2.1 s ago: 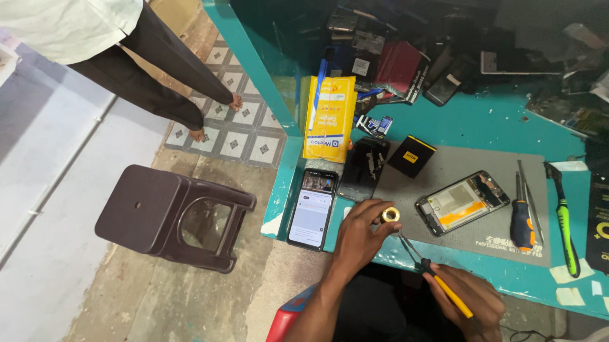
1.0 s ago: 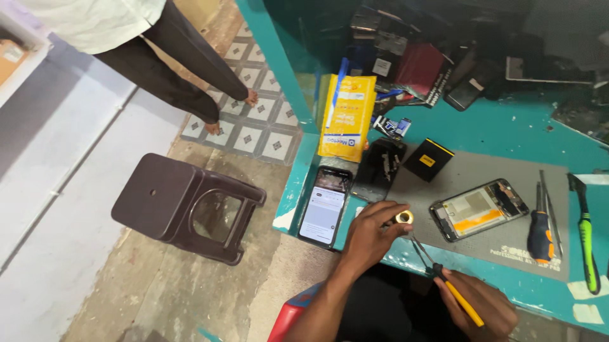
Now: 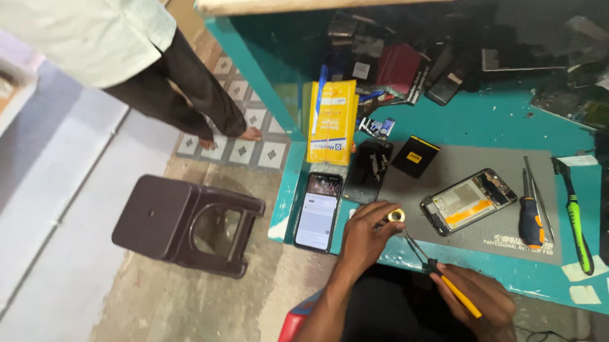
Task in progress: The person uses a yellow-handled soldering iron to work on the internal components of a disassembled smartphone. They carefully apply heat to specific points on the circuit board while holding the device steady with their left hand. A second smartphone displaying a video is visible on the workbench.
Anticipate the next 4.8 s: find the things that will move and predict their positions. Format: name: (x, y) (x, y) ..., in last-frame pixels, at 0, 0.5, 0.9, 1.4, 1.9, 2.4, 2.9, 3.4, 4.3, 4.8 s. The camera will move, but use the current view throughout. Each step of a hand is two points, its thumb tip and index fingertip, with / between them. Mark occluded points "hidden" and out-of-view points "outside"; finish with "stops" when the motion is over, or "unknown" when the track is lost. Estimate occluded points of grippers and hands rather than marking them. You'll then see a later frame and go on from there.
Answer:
yellow-handled soldering iron: (444, 278) (450, 280) (455, 290) (452, 290) (449, 284) (451, 284) (451, 279) stops
small yellow spool of solder wire: (396, 217) (403, 216) (408, 224) (402, 221) (401, 219) (401, 215) (402, 216) (397, 214) (399, 218) (400, 218)
left hand: (402, 226)/(396, 205) (408, 227)/(403, 204) (411, 232)/(410, 209) (409, 231)/(403, 211) (409, 228)/(403, 209) (410, 224)/(403, 205) (403, 226)/(401, 207) (402, 220)/(398, 203) (406, 227)/(401, 208) (408, 227)/(402, 209)
right hand: (437, 276)/(442, 265) (441, 277)/(449, 268) (448, 281)/(457, 275) (442, 279)/(451, 275) (436, 274)/(445, 268) (442, 275)/(450, 269) (444, 272)/(451, 271) (441, 267)/(446, 260) (441, 278)/(445, 264) (442, 279)/(446, 264)

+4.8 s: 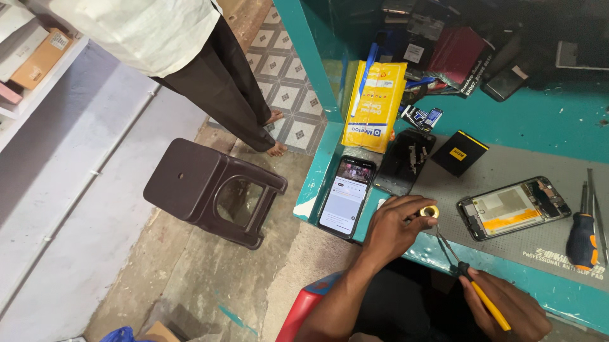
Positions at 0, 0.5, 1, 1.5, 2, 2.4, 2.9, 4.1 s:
small yellow spool of solder wire: (429, 213) (429, 213) (429, 211) (429, 211) (434, 214) (435, 213) (431, 209) (415, 215)
left hand: (437, 223)/(433, 203) (437, 222)/(433, 202) (436, 221)/(433, 202) (436, 220)/(433, 201) (441, 224)/(437, 203) (443, 223)/(439, 202) (436, 220)/(433, 199) (421, 231)/(425, 212)

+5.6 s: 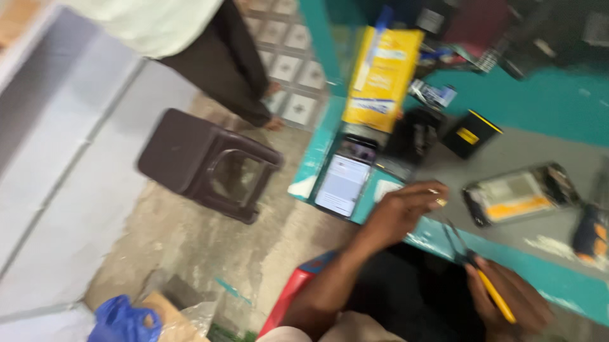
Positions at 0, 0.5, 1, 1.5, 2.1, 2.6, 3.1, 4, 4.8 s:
yellow-handled soldering iron: (480, 272) (473, 279) (463, 275) stops
right hand: (472, 266)/(483, 259) (467, 267)/(476, 266) (456, 265)/(465, 261) stops

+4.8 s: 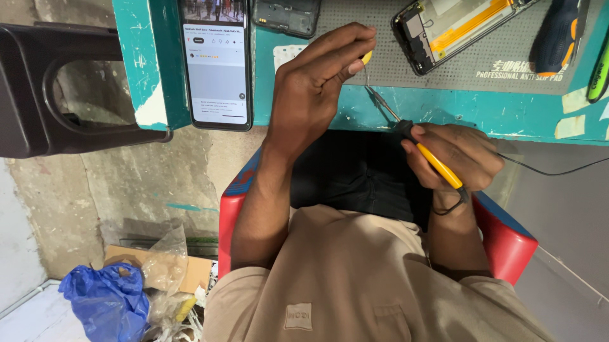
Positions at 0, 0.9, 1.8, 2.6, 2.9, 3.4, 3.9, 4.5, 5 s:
yellow-handled soldering iron: (420, 145) (420, 145) (495, 135) (510, 152) (513, 146) (493, 139) (483, 132) stops
left hand: (359, 63)/(374, 38) (360, 63)/(373, 38) (366, 63)/(382, 36) (413, 63)/(414, 16) (408, 57)/(410, 17) (408, 53)/(419, 6) (410, 46)/(407, 8) (408, 43)/(405, 15) (397, 35)/(407, 9)
right hand: (408, 136)/(420, 129) (410, 136)/(422, 127) (479, 123)/(499, 116) (503, 144)/(524, 143) (497, 160)/(520, 143) (482, 139)/(503, 132) (473, 133)/(494, 126) (470, 132)/(491, 127) (471, 128)/(490, 126)

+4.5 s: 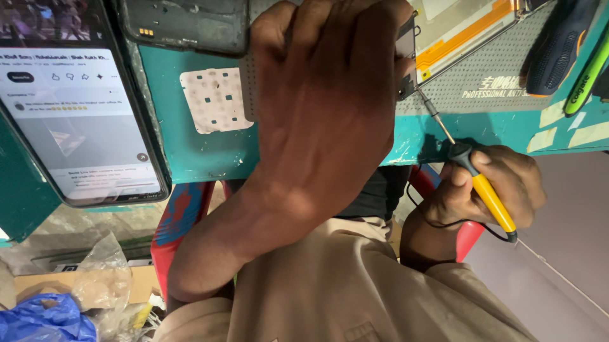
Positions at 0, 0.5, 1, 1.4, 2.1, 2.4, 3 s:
left hand: (390, 69)/(390, 30) (374, 55)/(393, 18) (382, 47)/(391, 18) (389, 46)/(393, 18) (377, 56)/(385, 20) (380, 52)/(384, 22) (369, 62)/(387, 14)
right hand: (461, 171)/(483, 156) (463, 167)/(481, 152) (460, 168)/(480, 152) (460, 169)/(483, 154) (455, 169)/(481, 151) (447, 162)/(472, 150) (447, 164)/(472, 151)

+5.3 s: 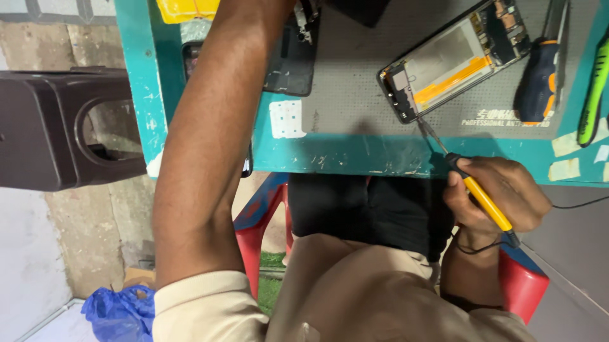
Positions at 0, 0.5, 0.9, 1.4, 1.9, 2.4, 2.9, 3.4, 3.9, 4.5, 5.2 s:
right hand: (454, 163)/(466, 159) (453, 167)/(466, 161) (453, 174)/(464, 164) (451, 168)/(466, 159) (455, 172)/(469, 165) (458, 177)/(478, 162) (456, 174)/(473, 156) (453, 171)/(471, 156) (451, 172)/(469, 156) (458, 169)/(474, 154) (460, 169)/(475, 155)

